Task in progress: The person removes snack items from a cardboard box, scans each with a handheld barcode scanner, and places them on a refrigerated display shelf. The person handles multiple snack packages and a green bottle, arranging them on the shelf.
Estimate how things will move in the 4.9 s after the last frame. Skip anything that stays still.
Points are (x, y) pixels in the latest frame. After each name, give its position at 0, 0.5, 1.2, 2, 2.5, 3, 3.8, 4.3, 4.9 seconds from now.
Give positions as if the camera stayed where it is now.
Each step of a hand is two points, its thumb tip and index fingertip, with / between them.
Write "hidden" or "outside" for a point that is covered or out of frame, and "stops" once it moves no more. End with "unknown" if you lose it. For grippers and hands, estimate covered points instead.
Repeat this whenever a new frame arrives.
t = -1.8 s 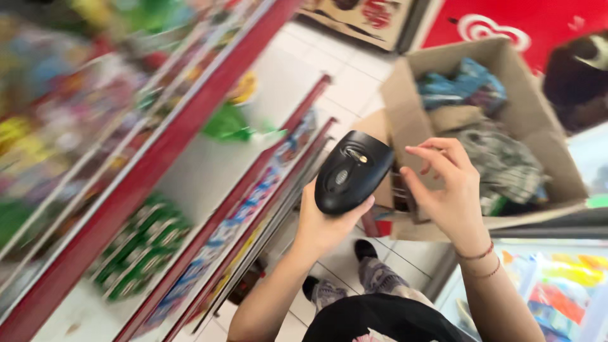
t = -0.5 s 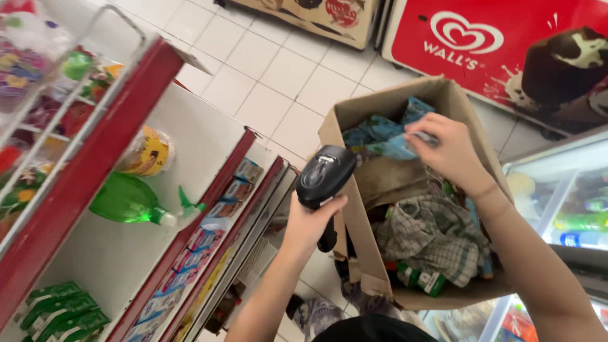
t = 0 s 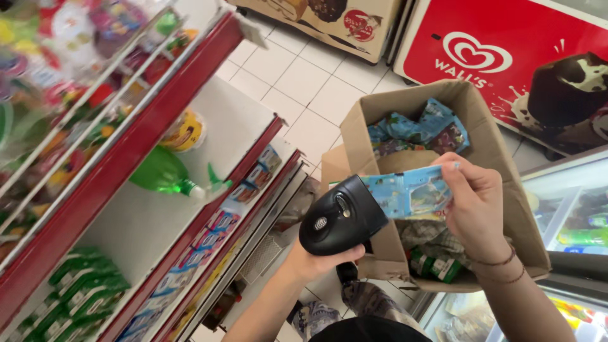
black handheld barcode scanner: (340, 219) (258, 273) outside outside outside outside outside outside outside
small blue pudding bag: (407, 192) (315, 244) (194, 293) outside outside outside outside outside outside
left hand: (362, 253)/(355, 207) (292, 305)/(277, 248) outside outside outside outside outside outside outside
right hand: (448, 166)/(430, 179) (332, 264)/(321, 233) (234, 296)/(228, 288) outside outside outside/(85, 336) outside outside outside

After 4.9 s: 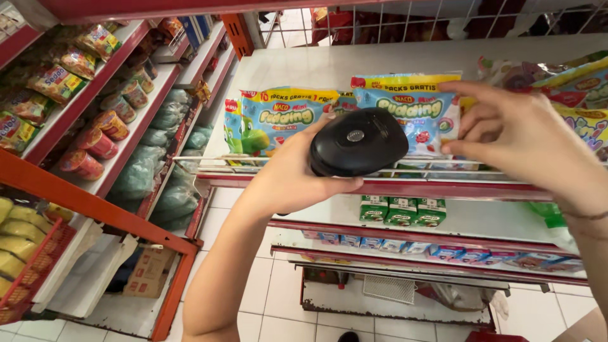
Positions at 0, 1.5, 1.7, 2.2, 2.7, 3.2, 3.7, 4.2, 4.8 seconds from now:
black handheld barcode scanner: (358, 143) outside outside outside outside outside outside outside (481, 224)
small blue pudding bag: (409, 114) hidden hidden hidden hidden hidden hidden hidden (389, 104)
large blue 10+2 pudding bag: hidden outside outside outside outside outside outside outside (561, 279)
left hand: (358, 186)/(356, 125) outside outside outside outside outside outside outside (503, 275)/(498, 240)
right hand: (450, 150)/(444, 93) outside outside outside outside outside outside outside (506, 302)/(537, 288)

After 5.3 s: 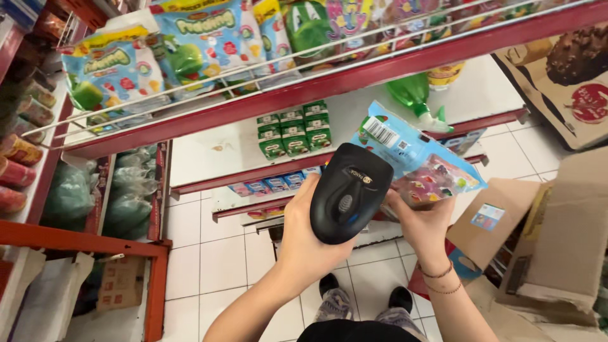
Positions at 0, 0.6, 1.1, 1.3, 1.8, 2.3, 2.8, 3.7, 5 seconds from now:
black handheld barcode scanner: (350, 193) (255, 194) (296, 236) (272, 229) (210, 268) (223, 192) (213, 122) (267, 168) (244, 178)
large blue 10+2 pudding bag: (418, 161) (371, 228) (373, 213) (355, 213) (305, 188) (305, 81) (280, 13) (230, 25) (215, 3)
left hand: (355, 224)/(350, 188) (252, 241)/(291, 179) (304, 280)/(327, 210) (288, 273)/(302, 206) (244, 299)/(240, 219) (268, 222)/(219, 156) (251, 159)/(206, 101) (273, 207)/(245, 130) (267, 197)/(239, 149)
right hand: (390, 193)/(417, 174) (405, 233)/(409, 234) (407, 204)/(405, 214) (390, 200)/(395, 178) (343, 225)/(354, 154) (356, 157)/(353, 71) (324, 75)/(360, 2) (333, 87)/(326, 48) (350, 107)/(358, 75)

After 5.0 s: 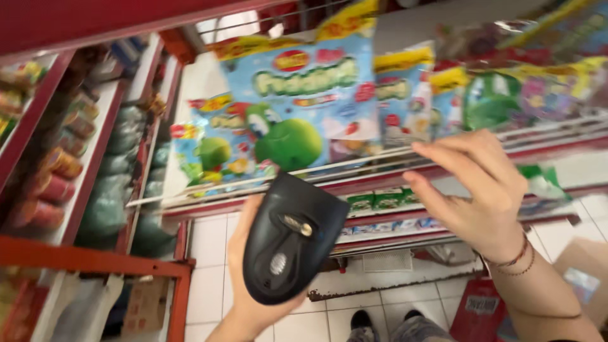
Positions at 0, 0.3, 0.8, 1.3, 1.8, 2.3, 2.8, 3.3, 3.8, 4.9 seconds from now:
black handheld barcode scanner: (291, 237) (418, 229) outside outside outside outside outside outside (564, 314) (419, 341)
small red mini jelly bag: hidden hidden hidden hidden outside outside outside outside outside (447, 249)
left hand: (313, 260)/(288, 207) (420, 260)/(427, 218) outside outside outside outside outside outside outside/(567, 282) outside/(412, 324)
right hand: (407, 170)/(421, 143) (509, 208)/(521, 190) outside outside (606, 309)/outside outside outside outside outside (467, 265)/(475, 243)

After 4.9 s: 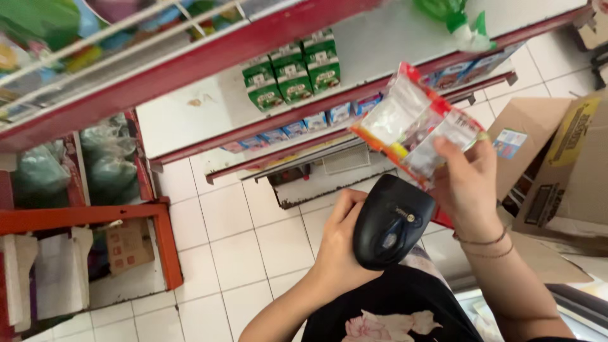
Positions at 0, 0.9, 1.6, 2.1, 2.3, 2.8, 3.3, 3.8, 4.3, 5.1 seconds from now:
black handheld barcode scanner: (392, 222) (365, 201) outside outside outside outside (359, 39) (525, 118) (573, 155) (569, 154)
small red mini jelly bag: (416, 125) (416, 106) outside outside outside outside outside outside hidden hidden
left hand: (388, 252)/(384, 208) (379, 227)/(391, 165) outside (338, 38)/outside (351, 38)/outside (350, 25)/outside (396, 66)/outside (544, 140)/(570, 98) (605, 180)/outside outside
right hand: (438, 138)/(447, 113) (443, 164)/(517, 63) outside outside outside outside outside outside outside outside

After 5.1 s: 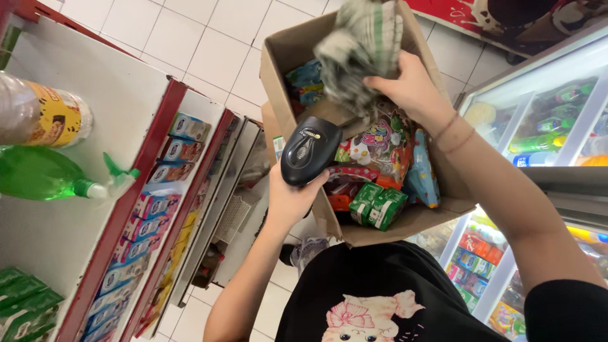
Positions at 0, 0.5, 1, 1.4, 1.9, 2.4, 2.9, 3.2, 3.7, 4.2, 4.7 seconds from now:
black handheld barcode scanner: (310, 151) (313, 142) (368, 182) (408, 167) (363, 177) hidden hidden hidden hidden hidden hidden
large red mini jelly bag: (380, 144) (381, 149) (397, 136) (469, 85) (445, 120) (370, 67) (422, 134) (407, 98) (382, 117) (394, 110) (362, 92)
tan folded cloth: (334, 112) (334, 112) (334, 112) (334, 112) (331, 112) (419, 93) (387, 104) (386, 167) (318, 111) (366, 161) (373, 131)
left hand: (327, 173)/(319, 155) (327, 171)/(320, 151) (345, 208)/(348, 178) (386, 180)/(391, 151) (335, 116)/(345, 92) (412, 157)/(442, 121) (391, 154)/(395, 118) (379, 197)/(391, 179) (368, 169)/(351, 141) (382, 189)/(390, 181) (413, 192)/(419, 143)
right hand: (367, 81)/(369, 61) (367, 134)/(380, 112) (394, 131)/(395, 94) (496, 81)/(500, 62) (504, 100)/(486, 94) (467, 116)/(430, 101) (451, 111)/(405, 95) (491, 87)/(450, 55) (422, 120)/(409, 93) (492, 148)/(416, 114) (444, 136)/(404, 123)

